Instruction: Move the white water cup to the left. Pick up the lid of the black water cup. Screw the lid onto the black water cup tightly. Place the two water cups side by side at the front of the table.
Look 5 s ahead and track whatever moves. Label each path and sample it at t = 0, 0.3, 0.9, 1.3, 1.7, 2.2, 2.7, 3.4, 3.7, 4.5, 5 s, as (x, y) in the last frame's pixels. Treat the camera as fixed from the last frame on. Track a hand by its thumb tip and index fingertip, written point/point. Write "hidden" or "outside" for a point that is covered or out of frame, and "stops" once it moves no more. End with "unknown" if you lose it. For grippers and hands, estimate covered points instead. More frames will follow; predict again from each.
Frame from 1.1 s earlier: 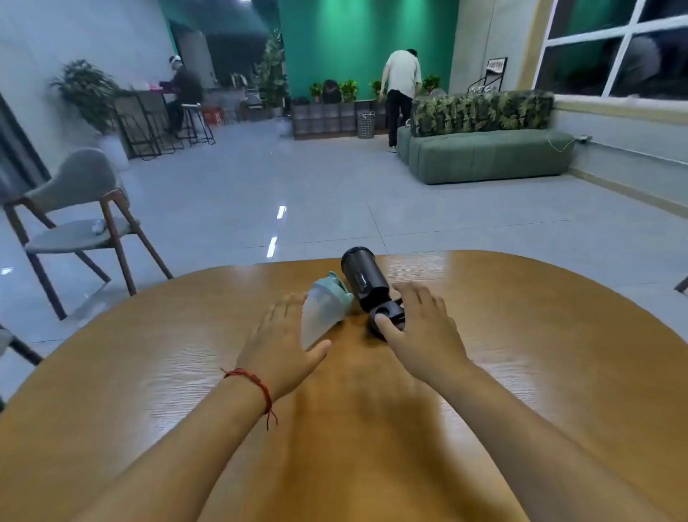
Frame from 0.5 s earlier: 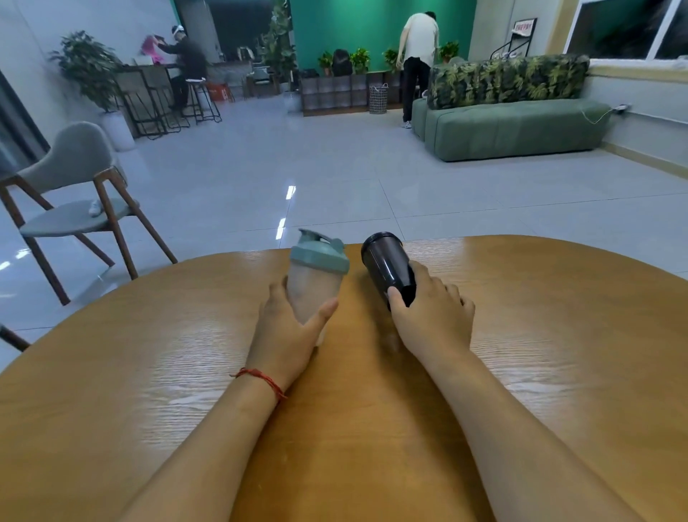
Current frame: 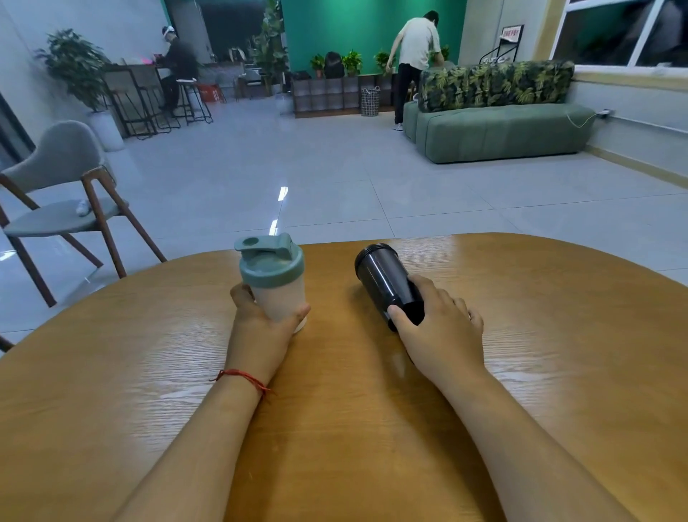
black sport bottle: (388, 283) (387, 288) (387, 294) (386, 288) (412, 299) (411, 308) (404, 301) (408, 307) (396, 314) (397, 306) (179, 311)
black bottle lid with loop: hidden hidden (442, 351) (449, 328) (481, 286) (479, 302) (467, 296) (476, 304) (461, 304) (439, 267) (189, 232)
left hand: (307, 309)/(256, 286) (324, 318)/(299, 314) (401, 286)/(348, 274) (386, 309)/(356, 270) (386, 299)/(384, 282) (379, 276)/(386, 294) (367, 278)/(374, 290) (374, 283)/(379, 289) (367, 284)/(381, 303) (415, 353)/(385, 277) (215, 323)/(168, 281)
right hand: (393, 304)/(409, 277) (389, 310)/(406, 278) (429, 340)/(429, 305) (430, 352)/(434, 307) (479, 284)/(465, 264) (466, 307)/(456, 271) (476, 304)/(463, 254) (492, 270)/(456, 278) (457, 313)/(455, 284) (428, 241)/(428, 257) (294, 268)/(322, 227)

